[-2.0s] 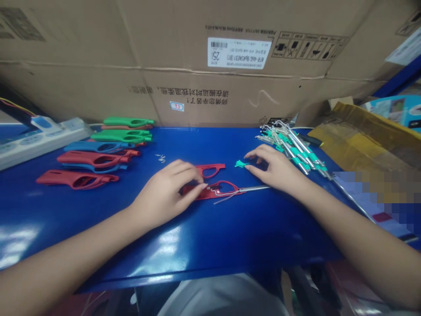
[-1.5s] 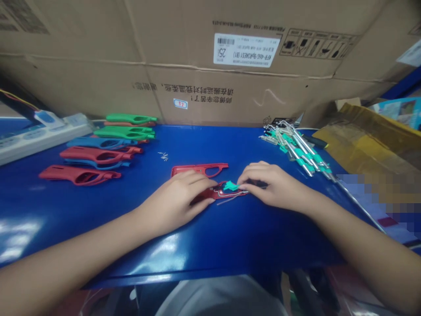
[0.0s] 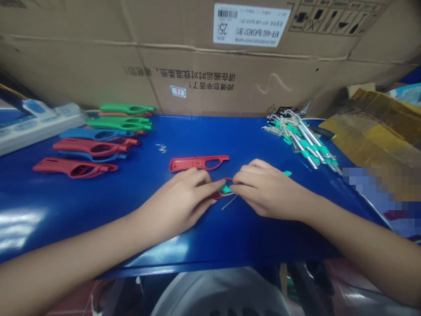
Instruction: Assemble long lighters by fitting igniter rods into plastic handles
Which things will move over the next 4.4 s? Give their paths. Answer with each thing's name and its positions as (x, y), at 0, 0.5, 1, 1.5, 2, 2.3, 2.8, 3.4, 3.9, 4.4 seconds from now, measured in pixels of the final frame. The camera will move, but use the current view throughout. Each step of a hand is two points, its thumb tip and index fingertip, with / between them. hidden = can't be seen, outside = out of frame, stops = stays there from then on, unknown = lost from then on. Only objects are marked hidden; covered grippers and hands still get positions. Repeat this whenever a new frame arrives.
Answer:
left hand: (215, 198)/(227, 183) (210, 200)/(224, 186) (210, 199)/(224, 186) (211, 198)/(224, 193) (209, 201)/(223, 194) (207, 204)/(222, 195) (207, 201)/(223, 190) (210, 199)/(218, 192) (211, 195)/(218, 186) (211, 198)/(216, 190)
right hand: (238, 191)/(235, 194) (238, 194)/(235, 192) (242, 197)/(238, 198) (239, 188)/(237, 190) (239, 189)/(234, 193) (239, 191)/(234, 194) (240, 189)/(237, 192) (239, 190)/(233, 191) (242, 193)/(238, 193) (290, 135)/(282, 124)

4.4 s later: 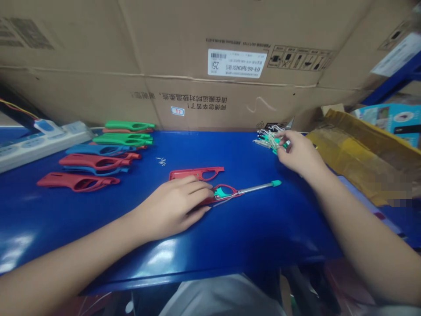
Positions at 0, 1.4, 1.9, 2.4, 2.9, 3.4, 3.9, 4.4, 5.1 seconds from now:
clear lighter gas tank: hidden (208, 178) (202, 169) (209, 190) (210, 186) (212, 191) stops
left hand: (209, 206)/(213, 199) (216, 185)/(221, 176) (206, 176)/(211, 177) (213, 185)/(218, 176) (210, 182)/(217, 185) (213, 188)/(218, 194) (213, 193)/(219, 194) (216, 192)/(222, 189) (216, 191)/(220, 187)
right hand: (278, 147)/(270, 137) (220, 189)/(222, 185) (226, 204)/(225, 206) (227, 194)/(228, 196) (225, 191)/(224, 194) (224, 194)/(220, 199) (224, 193)/(216, 195) (222, 192)/(222, 198) (222, 189)/(224, 195)

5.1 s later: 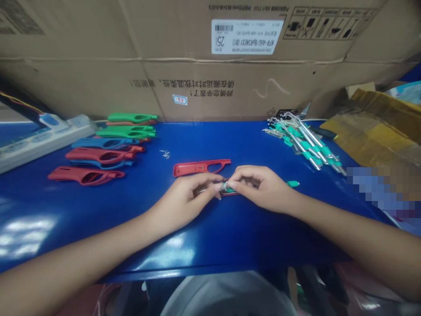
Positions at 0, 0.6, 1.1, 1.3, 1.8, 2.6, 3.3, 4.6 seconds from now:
red handle shell, base half: (222, 192) (222, 192) (222, 192) (222, 192) (222, 192) (210, 191) stops
clear lighter gas tank: (218, 187) (221, 187) (220, 185) (220, 185) (221, 187) (208, 192) stops
left hand: (222, 187)/(226, 182) (223, 187)/(223, 199) (223, 185)/(222, 195) (222, 186)/(221, 197) (224, 187)/(221, 201) (208, 192)/(210, 193) (207, 196)/(211, 194) (206, 195)/(209, 190)
right hand: (228, 185)/(230, 191) (229, 184)/(232, 187) (229, 181)/(231, 184) (231, 182)/(232, 184) (231, 183)/(231, 187) (233, 180)/(230, 179) (232, 206)/(213, 194) (235, 191)/(231, 191)

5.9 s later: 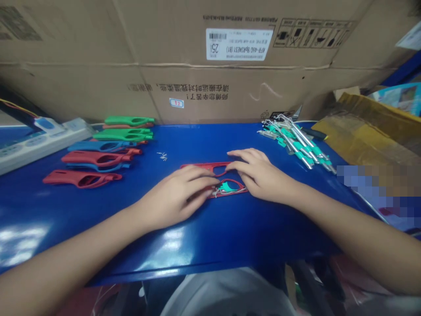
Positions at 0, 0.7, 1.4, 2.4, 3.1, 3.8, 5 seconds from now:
red handle shell, base half: (214, 191) (215, 193) (213, 195) (215, 187) (214, 190) (211, 198) (197, 169)
red handle shell, cover half: (205, 167) (215, 173) (213, 190) (215, 183) (214, 185) (211, 194) (197, 166)
metal igniter rod: hidden hidden hidden hidden hidden (279, 178) (242, 156)
green rod collar: hidden hidden (292, 179) (298, 182) (294, 178) (292, 176) (259, 152)
left hand: (209, 192)/(222, 185) (200, 181)/(208, 166) (200, 200)/(200, 191) (206, 191)/(203, 187) (215, 197)/(215, 186) (218, 203)/(216, 194) (196, 175)/(201, 167)
right hand: (241, 172)/(226, 171) (237, 170)/(230, 159) (231, 196)/(223, 183) (231, 189)/(229, 183) (232, 186)/(231, 186) (228, 196)/(219, 193) (257, 156)/(255, 155)

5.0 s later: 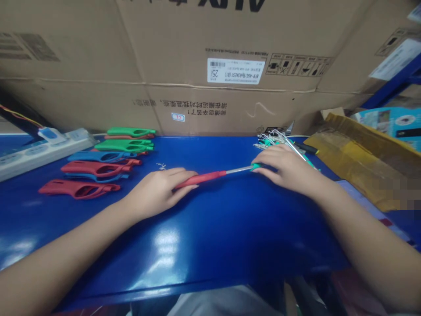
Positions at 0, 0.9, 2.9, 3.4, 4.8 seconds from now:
red handle shell, base half: (196, 182) (203, 200) (209, 194) stops
red handle shell, cover half: (196, 178) (203, 196) (209, 189) (211, 192) (210, 193)
green plastic trigger: hidden (216, 196) (225, 190) stops
metal igniter rod: (239, 169) (281, 180) (266, 184) (262, 181) (269, 180)
green rod collar: (256, 166) (237, 192) (243, 185) (244, 185) hidden
black and yellow screwdriver: hidden hidden (320, 130) (225, 118) (175, 141)
left hand: (195, 187)/(200, 179) (210, 205)/(208, 206) (200, 196)/(206, 184) (202, 203)/(211, 188) (203, 205)/(211, 193)
right hand: (254, 169)/(252, 168) (238, 193)/(236, 194) (306, 128)/(319, 133) (231, 102)/(235, 105) (170, 132)/(181, 131)

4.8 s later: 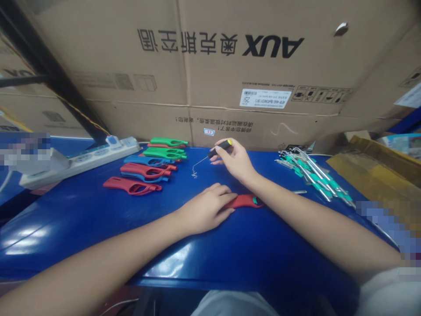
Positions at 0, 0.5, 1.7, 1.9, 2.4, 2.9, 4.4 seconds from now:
red handle shell, base half: (239, 204) (241, 204) (247, 206) (248, 205) (249, 204) (249, 204) (246, 205)
red handle shell, cover half: (239, 200) (241, 200) (247, 202) (248, 202) (249, 201) (249, 201) (246, 202)
green plastic trigger: (255, 200) (255, 200) (266, 201) stops
black and yellow screwdriver: (214, 152) (218, 152) (269, 180) (269, 180) (270, 180) (274, 182) (282, 181)
small screw: hidden (193, 169) (242, 207) (241, 207) (243, 206) (245, 207) hidden
left hand: (234, 210)/(240, 200) (235, 209)/(241, 199) (247, 218)/(248, 203) (249, 217)/(248, 206) (247, 211)/(248, 208) (247, 213)/(249, 211) (243, 217)/(247, 195)
right hand: (214, 145)/(218, 144) (217, 146)/(221, 145) (273, 164)/(275, 168) (274, 164)/(275, 167) (276, 164)/(278, 167) (279, 167)/(282, 167) (279, 183)/(281, 156)

